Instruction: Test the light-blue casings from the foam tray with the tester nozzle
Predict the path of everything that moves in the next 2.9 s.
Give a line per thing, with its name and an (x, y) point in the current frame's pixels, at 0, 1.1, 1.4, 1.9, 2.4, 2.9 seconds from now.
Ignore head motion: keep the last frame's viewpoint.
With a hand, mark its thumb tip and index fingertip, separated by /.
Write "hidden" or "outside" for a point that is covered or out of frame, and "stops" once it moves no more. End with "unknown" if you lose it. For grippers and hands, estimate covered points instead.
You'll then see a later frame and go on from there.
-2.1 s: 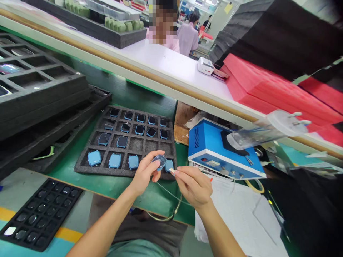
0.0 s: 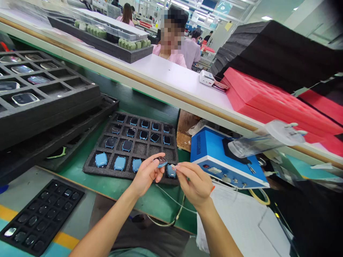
light-blue watch casing: (161, 163) (162, 165) (160, 165) (157, 163) (149, 162) (148, 161)
small SIM card tray: (173, 166) (277, 119) (285, 115) (289, 115) (292, 114) (336, 116)
left hand: (160, 159)/(165, 154) (166, 165)/(167, 156) (167, 164)/(166, 155) (168, 163)/(165, 154) (168, 160)/(164, 151) (170, 159)/(165, 150)
right hand: (179, 168)/(176, 169) (269, 126)/(269, 124) (282, 119)/(274, 122) (289, 117)/(272, 120) (288, 111)/(274, 117) (333, 109)/(304, 117)

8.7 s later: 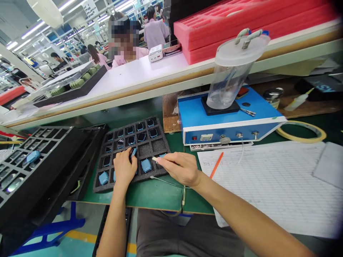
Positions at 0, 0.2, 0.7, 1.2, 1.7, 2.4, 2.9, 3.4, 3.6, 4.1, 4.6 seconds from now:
light-blue watch casing: (133, 152) (133, 153) (133, 153) (140, 173) (143, 171) hidden hidden hidden hidden hidden hidden
small SIM card tray: (155, 159) (154, 160) (157, 150) (149, 163) (153, 163) (162, 138) hidden hidden hidden hidden hidden
left hand: (132, 156)/(132, 148) (133, 156)/(132, 149) (133, 156)/(131, 149) (150, 161)/(153, 162) (154, 163)/(156, 165) (151, 143)/(150, 137) outside unknown
right hand: (162, 162)/(154, 163) (162, 164)/(153, 165) (162, 151)/(160, 152) (156, 161)/(153, 162) (157, 163)/(154, 164) (171, 140)/(166, 147) unknown

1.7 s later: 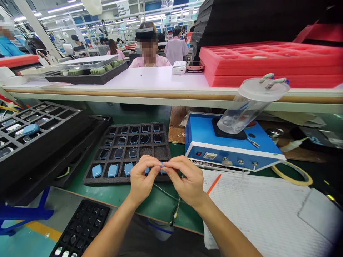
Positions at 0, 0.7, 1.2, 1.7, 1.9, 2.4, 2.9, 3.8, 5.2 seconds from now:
light-blue watch casing: (147, 171) hidden hidden hidden hidden hidden hidden (124, 171) (133, 174)
small SIM card tray: (162, 165) (185, 143) hidden hidden hidden hidden hidden (150, 157) (143, 158)
left hand: (159, 166)/(162, 168) (168, 145)/(168, 139) outside/(263, 15) unknown
right hand: (165, 166)/(162, 166) (190, 147)/(182, 152) unknown

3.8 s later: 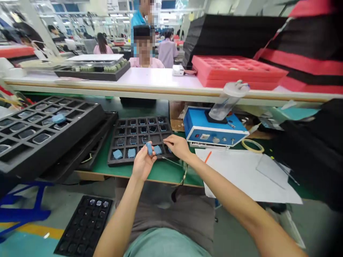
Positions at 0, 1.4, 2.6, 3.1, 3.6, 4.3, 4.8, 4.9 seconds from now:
light-blue watch casing: (150, 148) (154, 152) (152, 154) (152, 156) (153, 156) (153, 158) (149, 159) (149, 160)
left hand: (150, 147)/(151, 144) (155, 152)/(154, 149) (153, 152)/(152, 152) (155, 156)/(151, 156) (156, 157)/(153, 156) (151, 156)/(154, 155) (154, 155)/(152, 157) (156, 156)/(153, 156)
right hand: (167, 143)/(163, 144) (160, 151)/(157, 154) (163, 152)/(162, 155) (166, 159)/(165, 161) (162, 153)/(163, 157) (155, 160)/(156, 154) (165, 145)/(163, 142) (164, 144)/(163, 143)

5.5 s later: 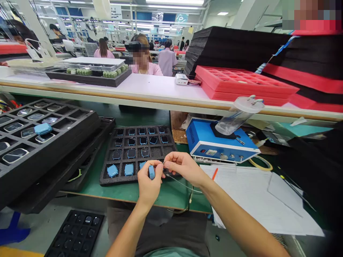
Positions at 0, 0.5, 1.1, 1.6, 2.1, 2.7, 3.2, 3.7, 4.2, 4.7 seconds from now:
light-blue watch casing: (152, 172) (154, 175) (149, 194) (155, 191) (156, 190) (153, 186) (153, 177) (152, 180) (154, 188) (155, 188)
small SIM card tray: (163, 164) (168, 170) (165, 180) (171, 174) (171, 171) (172, 170) (170, 171) (170, 172) (168, 172) (167, 173)
left hand: (164, 164)/(162, 166) (171, 168)/(168, 173) (165, 180)/(164, 185) (169, 178)/(170, 181) (169, 177)/(171, 179) (168, 172)/(168, 177) (168, 170)/(166, 176) (168, 171)/(167, 176) (164, 174)/(166, 182) (166, 176)/(167, 184)
right hand: (163, 164)/(164, 165) (168, 170)/(165, 169) (168, 176)/(167, 179) (172, 173)/(172, 176) (172, 171)/(171, 174) (173, 172)/(172, 174) (173, 170)/(169, 170) (173, 172)/(169, 173) (173, 177)/(167, 176) (175, 179)/(166, 176)

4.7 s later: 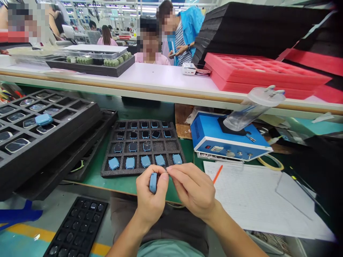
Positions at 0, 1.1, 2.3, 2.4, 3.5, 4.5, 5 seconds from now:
small SIM card tray: (166, 169) (163, 169) (161, 174) (160, 174) (163, 174) (165, 171) (167, 172)
left hand: (166, 172)/(167, 180) (164, 171)/(164, 182) (161, 174)/(161, 184) (161, 175)/(161, 185) (161, 175)/(162, 186) (161, 172)/(162, 179) (161, 173)/(163, 180)
right hand: (175, 176)/(165, 172) (173, 177)/(162, 173) (171, 181)/(159, 178) (171, 182)/(158, 178) (170, 182)/(158, 180) (166, 170)/(166, 166) (170, 172)/(167, 171)

